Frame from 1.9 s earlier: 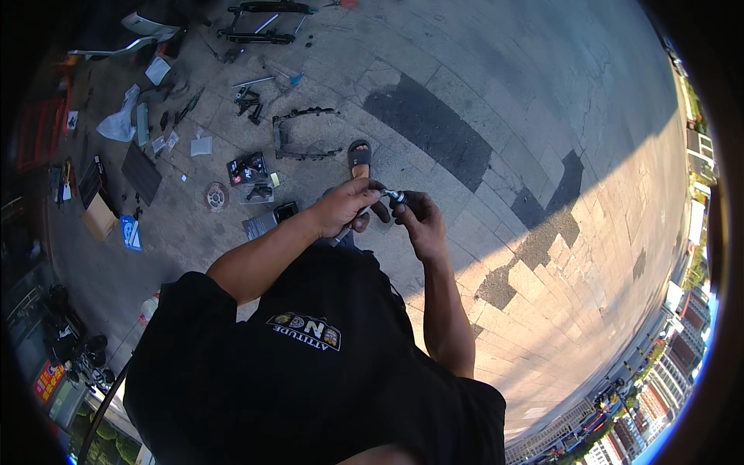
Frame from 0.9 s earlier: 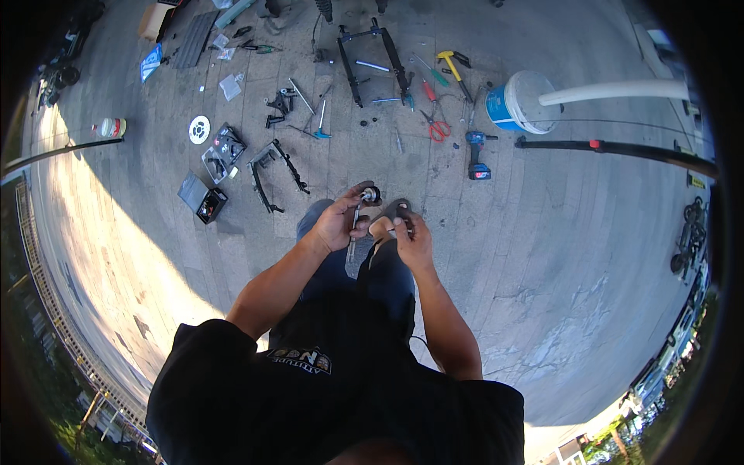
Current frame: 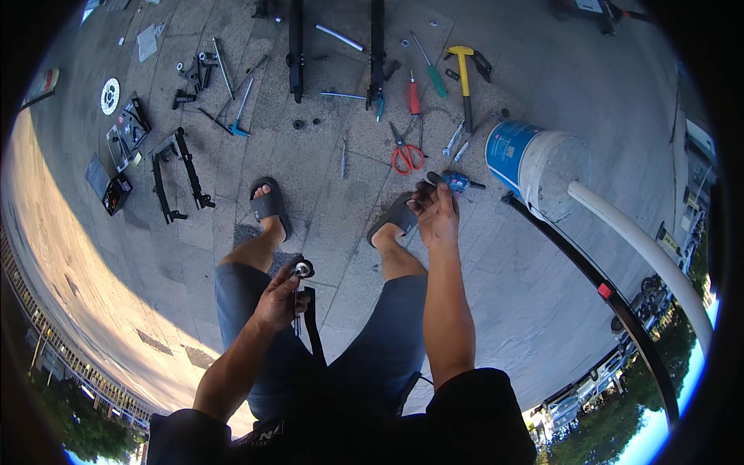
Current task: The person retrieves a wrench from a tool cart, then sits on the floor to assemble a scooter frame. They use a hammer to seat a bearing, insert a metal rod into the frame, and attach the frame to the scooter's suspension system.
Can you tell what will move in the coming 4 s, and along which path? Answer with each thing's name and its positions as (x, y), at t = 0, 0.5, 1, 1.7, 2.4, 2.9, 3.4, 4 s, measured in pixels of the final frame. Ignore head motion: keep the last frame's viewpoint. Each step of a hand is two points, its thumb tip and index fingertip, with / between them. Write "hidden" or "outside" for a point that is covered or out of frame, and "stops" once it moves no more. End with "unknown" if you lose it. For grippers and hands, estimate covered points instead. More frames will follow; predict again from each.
yellow hammer: (464, 81) (472, 66) (395, 137) (351, 150) (363, 145) (358, 144) (368, 144) (367, 143)
L-shaped chrome socket wrench: (296, 302) (336, 143) (321, 140) (305, 152) (301, 149) (299, 152) (312, 135) (312, 149)
silver ring bearing: (303, 269) (340, 140) (324, 136) (324, 137) (324, 134) (319, 137) (319, 133) (325, 134)
left hand: (296, 276)/(301, 257) (343, 148)/(344, 133) (326, 143)/(324, 131) (324, 144)/(322, 130) (326, 143)/(322, 130) (324, 145)/(318, 132) (321, 141)/(314, 129) (327, 141)/(322, 129)
right hand: (440, 188)/(426, 182) (467, 97)/(478, 94) (408, 169)/(409, 168) (372, 174)/(378, 172) (375, 174)/(380, 169) (374, 171)/(381, 165) (380, 174)/(385, 172) (377, 176)/(382, 173)

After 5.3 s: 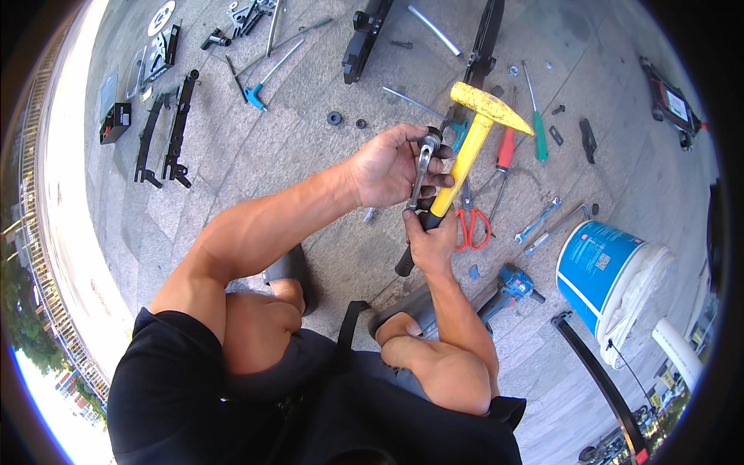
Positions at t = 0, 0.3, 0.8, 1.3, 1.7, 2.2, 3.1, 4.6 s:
yellow hammer: (462, 165) (475, 155) (527, 161) (520, 190) (485, 201) (535, 244) (486, 209) (592, 168)
L-shaped chrome socket wrench: (420, 177) (429, 171) (488, 163) (433, 188) (444, 183) (433, 175) (449, 180) (432, 185)
silver ring bearing: (431, 139) (436, 136) (478, 111) (421, 130) (429, 127) (414, 127) (429, 121) (423, 147)
left hand: (423, 126)/(447, 153) (422, 114)/(453, 149) (454, 96)/(508, 116) (396, 123)/(441, 126) (410, 111)/(451, 124) (402, 111)/(449, 133) (415, 113)/(457, 120) (436, 139)/(423, 141)
right hand: (406, 212)/(421, 202) (412, 220)/(429, 193) (449, 220)/(463, 199) (450, 258)/(469, 249) (455, 270)/(458, 264) (467, 272)/(472, 269) (465, 270)/(473, 270) (568, 187)/(574, 195)

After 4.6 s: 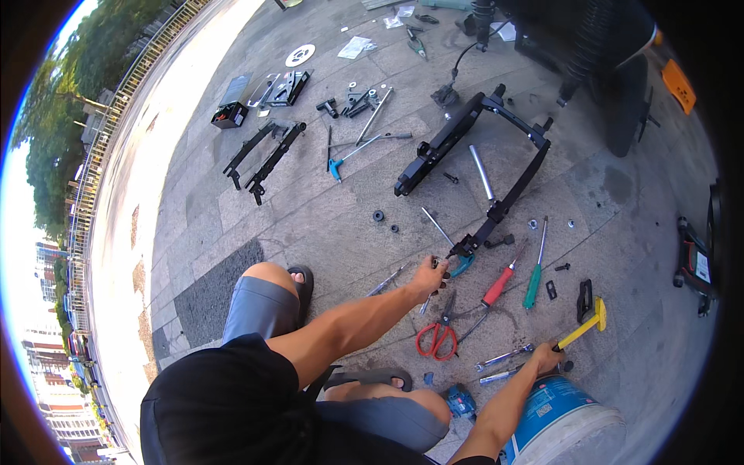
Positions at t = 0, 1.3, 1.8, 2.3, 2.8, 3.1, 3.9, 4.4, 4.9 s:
L-shaped chrome socket wrench: (428, 295) (414, 295) (405, 313) stops
silver ring bearing: (436, 264) (409, 224) (375, 218) (379, 199) (388, 201) (386, 199) (381, 186) stops
small black bushing: (394, 228) (394, 228) (394, 228) (397, 231) (393, 216) (386, 197) (384, 188) (381, 174) (381, 170)
left hand: (447, 262)/(440, 260) (410, 222)/(417, 226) (374, 210)/(382, 219) (376, 192)/(386, 201) (381, 197)/(395, 202) (378, 192)/(393, 199) (375, 190)/(391, 179) (377, 180)/(389, 181) (376, 181)/(391, 183)
right hand: (556, 341)/(560, 350) (416, 291)/(421, 299) (400, 255)/(411, 249) (392, 245)/(405, 238) (387, 230)/(401, 228) (380, 211)/(393, 210) (380, 206)/(394, 201) (378, 197)/(391, 190) (380, 191)/(391, 183)

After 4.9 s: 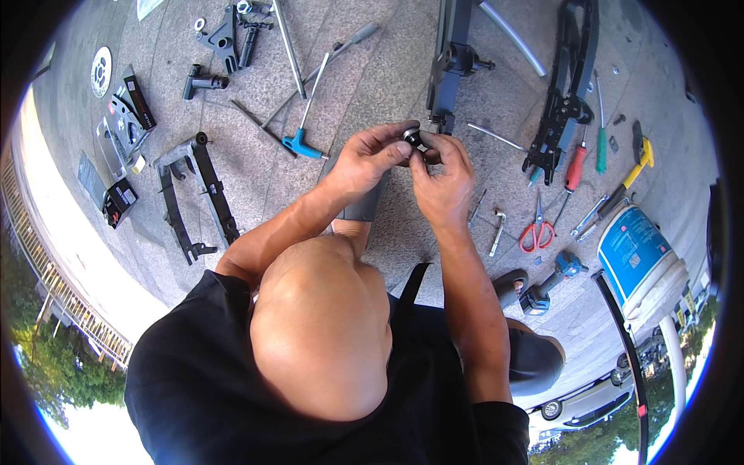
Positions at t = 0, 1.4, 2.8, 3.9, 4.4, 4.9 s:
silver ring bearing: (413, 137) (411, 138) (419, 140) (425, 143) (432, 147) (432, 127)
small black bushing: (420, 144) (412, 144) (424, 144) (425, 149) (430, 153) (432, 134)
left hand: (405, 149)/(415, 127) (403, 147)/(411, 125) (412, 142)/(422, 130) (414, 161)/(419, 131) (421, 166)/(424, 137) (417, 149)/(422, 120)
right hand: (415, 153)/(425, 136) (412, 153)/(422, 131) (423, 157)/(431, 130) (425, 163)/(436, 134) (430, 167)/(442, 139) (436, 150)/(442, 120)

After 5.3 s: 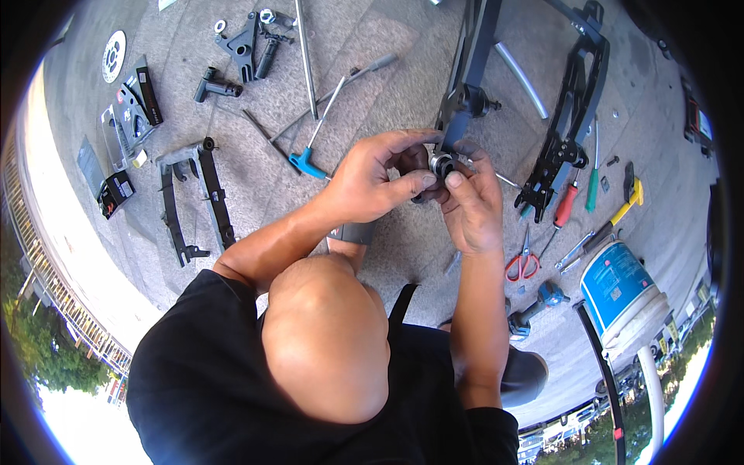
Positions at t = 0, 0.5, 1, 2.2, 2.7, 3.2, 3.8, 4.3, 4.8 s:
silver ring bearing: (441, 163) (432, 155) (436, 161) (453, 168) (450, 157) (448, 158) (452, 146) (446, 148) (458, 140)
small black bushing: (445, 170) (440, 158) (440, 168) (452, 177) (450, 165) (447, 166) (451, 154) (447, 156) (458, 147)
left hand: (426, 184)/(434, 149) (427, 170)/(435, 140) (419, 168)/(433, 144) (432, 183)/(440, 148) (429, 170)/(439, 140) (428, 173)/(438, 141) (437, 165)/(443, 130) (427, 159)/(438, 130) (441, 159)/(449, 125)
right hand: (452, 174)/(452, 148) (442, 171)/(447, 145) (436, 180)/(446, 153) (454, 189)/(472, 155) (446, 174)/(460, 140) (443, 173)/(457, 144) (457, 164)/(472, 132) (448, 165)/(457, 136) (464, 159)/(473, 134)

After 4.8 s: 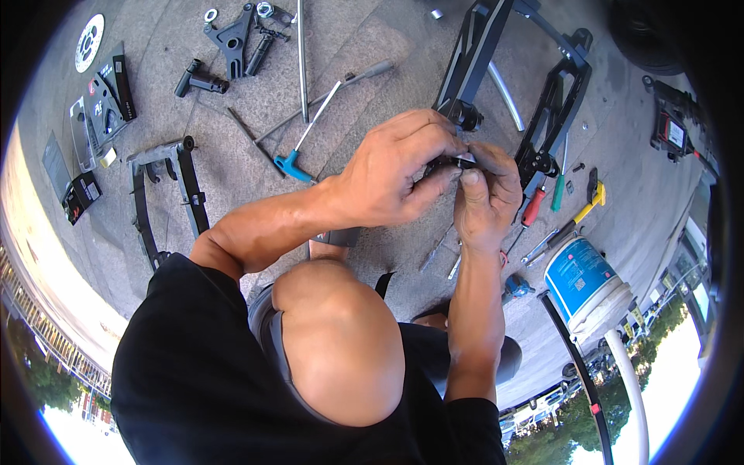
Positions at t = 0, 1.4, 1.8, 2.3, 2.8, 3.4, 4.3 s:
silver ring bearing: (465, 159) (481, 152) (467, 149) (475, 146) (467, 139) (466, 133) hidden
small black bushing: (465, 165) (479, 159) (467, 156) (475, 154) (466, 148) (466, 140) hidden
left hand: (448, 175)/(463, 147) (462, 162)/(476, 134) (449, 158)/(464, 133) (454, 160)/(467, 131) (449, 155)/(464, 126) (448, 142)/(461, 118) (546, 93)/(552, 77)
right hand: (467, 176)/(477, 154) (478, 170)/(495, 145) (462, 165)/(477, 138) (473, 166)/(485, 143) (466, 158)/(477, 132) (467, 142)/(478, 120) (563, 97)/(570, 74)

